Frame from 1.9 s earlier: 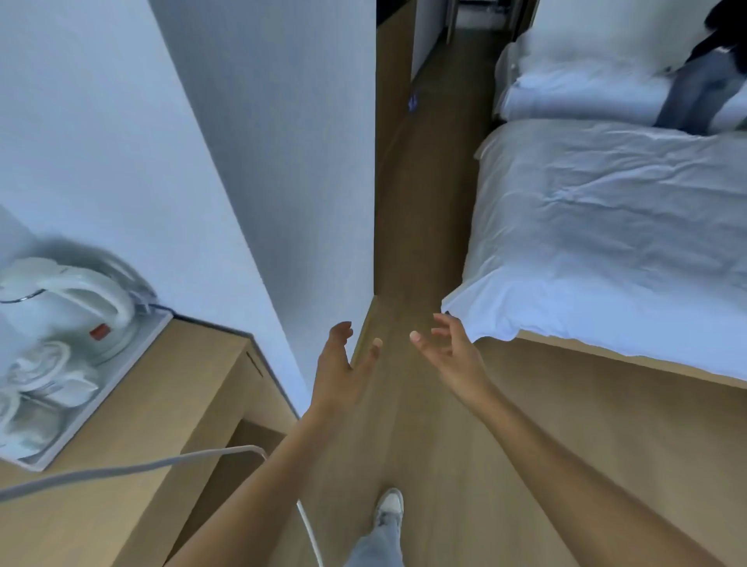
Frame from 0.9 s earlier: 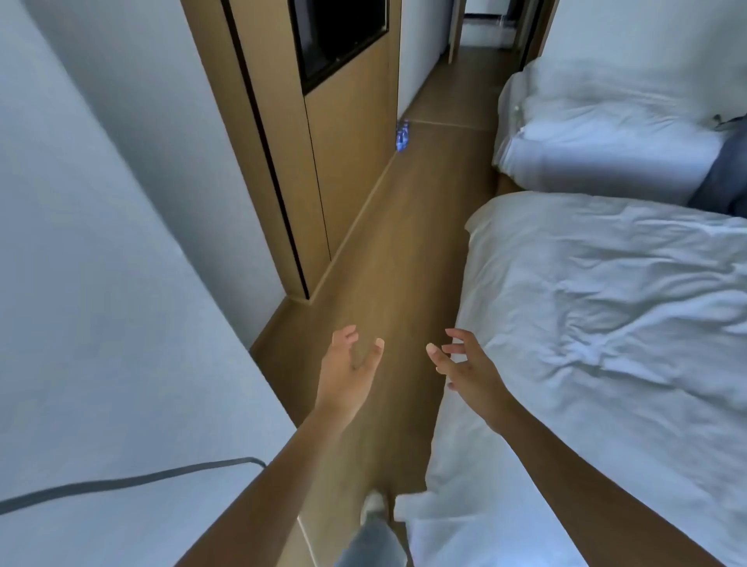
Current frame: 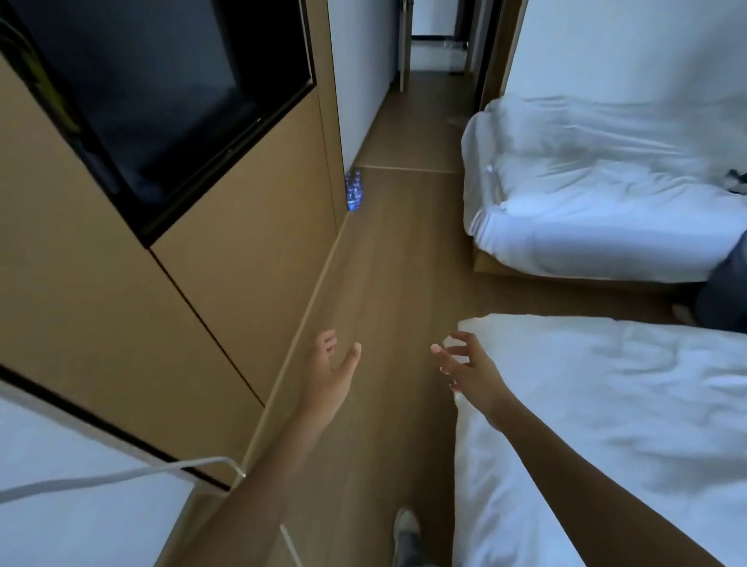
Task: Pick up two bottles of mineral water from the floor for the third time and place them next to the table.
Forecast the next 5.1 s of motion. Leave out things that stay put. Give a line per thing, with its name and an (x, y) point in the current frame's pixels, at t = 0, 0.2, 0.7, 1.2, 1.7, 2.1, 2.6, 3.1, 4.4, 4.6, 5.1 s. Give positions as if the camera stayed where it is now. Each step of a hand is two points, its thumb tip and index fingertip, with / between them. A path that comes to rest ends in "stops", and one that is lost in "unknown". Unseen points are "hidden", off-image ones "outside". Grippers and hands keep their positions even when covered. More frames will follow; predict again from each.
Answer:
small water bottle with blue cap: hidden hidden hidden hidden (358, 192) (358, 192) (358, 192) (358, 192) (358, 192) (358, 191) (362, 170)
small water bottle with blue cap: hidden hidden hidden (358, 185) (358, 185) (358, 185) (358, 185) (358, 185) (359, 184) (359, 183) (360, 161)
left hand: (358, 345)/(336, 331) (371, 269)/(353, 263) (371, 163)/(358, 161) (387, 115)/(377, 115) (386, 94)/(379, 95) (383, 79)/(378, 80) (369, 81)/(362, 85) (362, 106)/(358, 112) (363, 184)/(353, 185) (363, 184)/(355, 183) (364, 162)/(357, 165)
right hand: (432, 341)/(447, 330) (433, 262)/(444, 259) (417, 165)/(426, 169) (417, 114)/(423, 120) (407, 89)/(413, 93) (401, 77)/(405, 80) (382, 73)/(381, 76) (366, 95)/(362, 98) (364, 182)/(355, 183) (364, 181)/(354, 182) (362, 157)/(356, 158)

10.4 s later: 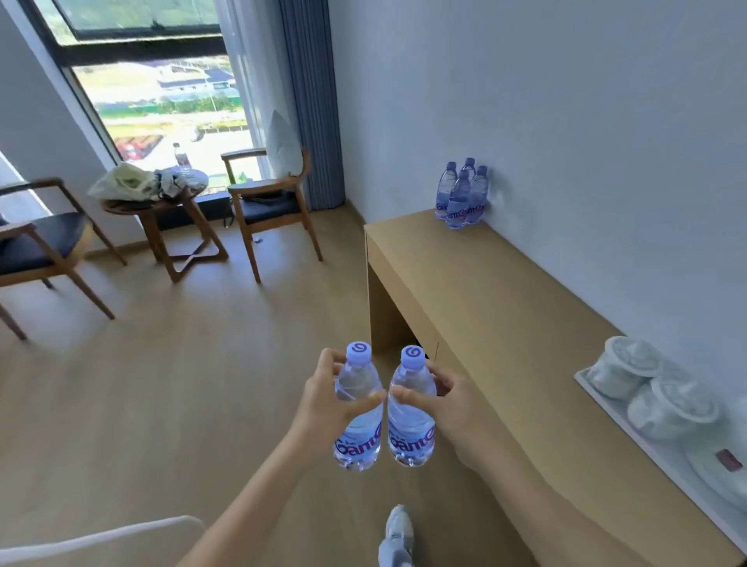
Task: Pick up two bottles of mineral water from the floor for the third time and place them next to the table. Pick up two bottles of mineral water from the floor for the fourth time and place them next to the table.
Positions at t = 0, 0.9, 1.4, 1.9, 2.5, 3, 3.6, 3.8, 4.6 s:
small water bottle with blue cap: (358, 408) (430, 187) (453, 181) (456, 180) (451, 184) (440, 186) hidden hidden hidden
small water bottle with blue cap: (412, 407) (456, 211) (481, 205) (482, 210) (481, 214) (481, 214) hidden hidden hidden
left hand: (385, 394)/(353, 367) (444, 205)/(441, 192) (464, 202)/(460, 193) (466, 205)/(464, 190) (457, 208)/(457, 191) (439, 236)/(446, 226) (425, 511)/(471, 510) outside unknown
right hand: (393, 390)/(403, 368) (448, 198)/(458, 199) (474, 195)/(486, 191) (474, 203)/(490, 196) (473, 207)/(504, 207) (446, 245)/(474, 251) (400, 560)/outside outside unknown

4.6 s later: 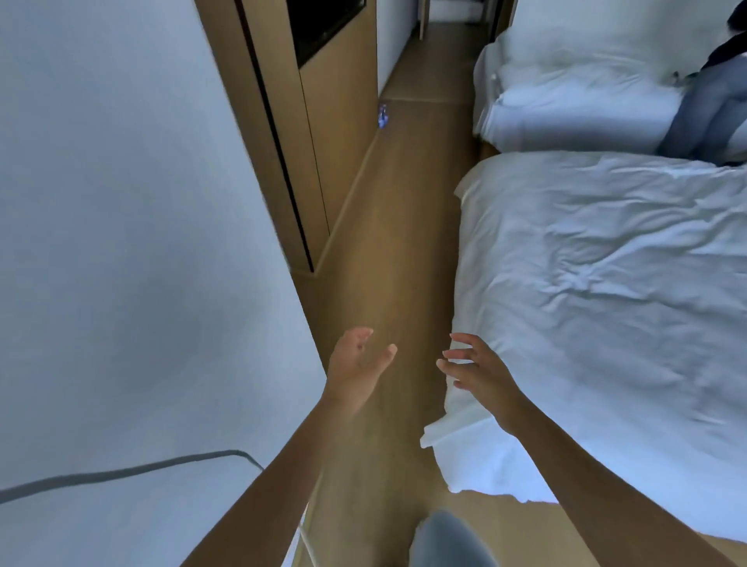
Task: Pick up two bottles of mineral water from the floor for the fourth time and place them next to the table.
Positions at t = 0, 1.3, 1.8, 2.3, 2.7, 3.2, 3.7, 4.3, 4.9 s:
left hand: (395, 343)/(374, 327) (405, 93)/(401, 92) (422, 50)/(419, 51) (423, 26)/(421, 29) (424, 16)/(421, 20) (409, 14)/(407, 15) (392, 17)/(392, 17) (393, 30)/(392, 33) (388, 74)/(387, 77)
right hand: (436, 359)/(445, 336) (428, 85)/(431, 88) (442, 44)/(443, 47) (439, 22)/(440, 24) (441, 5)/(441, 7) (421, 4)/(420, 5) (400, 7)/(397, 10) (390, 20)/(387, 24) (385, 66)/(382, 69)

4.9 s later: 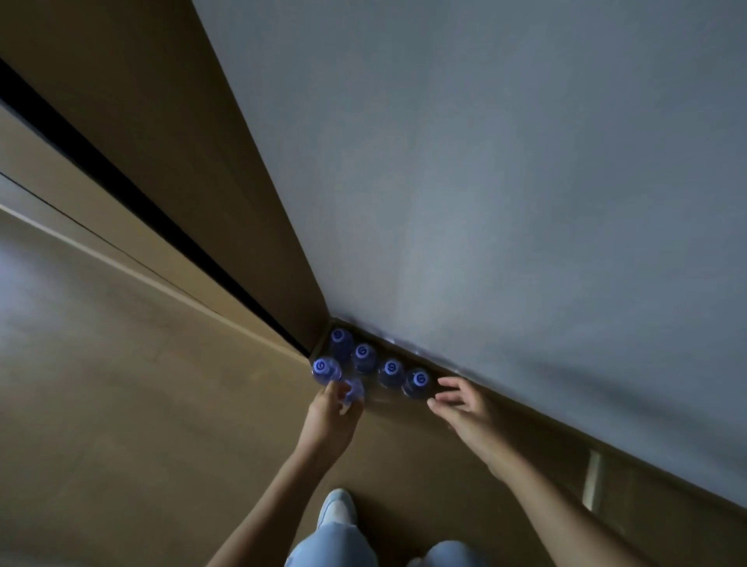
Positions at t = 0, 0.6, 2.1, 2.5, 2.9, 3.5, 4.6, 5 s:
small water bottle with blue cap: (391, 373) (394, 372) (340, 452) hidden hidden hidden hidden hidden
small water bottle with blue cap: (417, 382) (417, 382) (427, 416) hidden hidden hidden outside outside
left hand: (358, 400)/(351, 392) (399, 382)/(400, 351) (377, 471)/(354, 390) unknown
right hand: (430, 404)/(435, 386) (409, 399)/(418, 370) (401, 434)/(423, 383) unknown

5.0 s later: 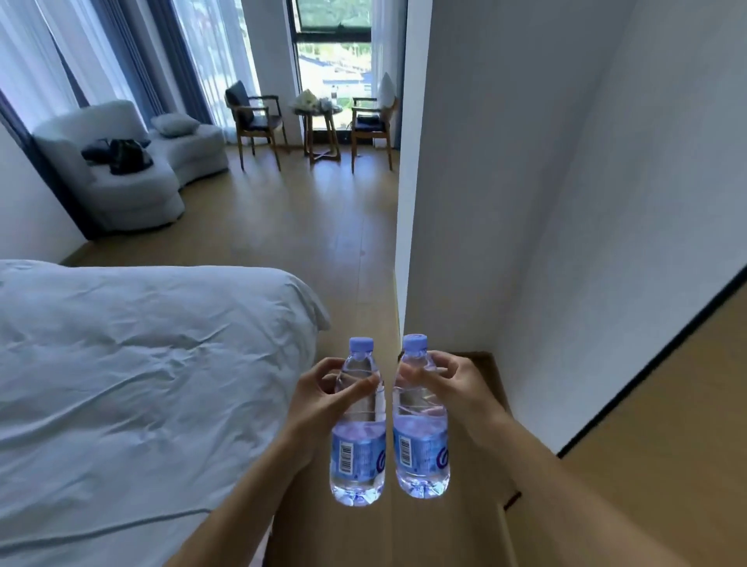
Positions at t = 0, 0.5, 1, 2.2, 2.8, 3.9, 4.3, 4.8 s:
small water bottle with blue cap: (358, 423) (325, 227) (314, 156) (358, 95) (390, 84) (420, 87) stops
small water bottle with blue cap: (420, 419) (355, 229) (337, 165) (369, 97) (400, 86) (425, 92) stops
left hand: (376, 381)/(364, 368) (333, 217)/(328, 218) (320, 151)/(317, 155) (365, 96)/(364, 96) (397, 86)/(396, 86) (423, 94)/(425, 92) stops
right hand: (404, 367)/(403, 361) (346, 209)/(349, 215) (331, 152)/(333, 158) (368, 93)/(370, 96) (400, 83)/(403, 88) (424, 96)/(430, 96) stops

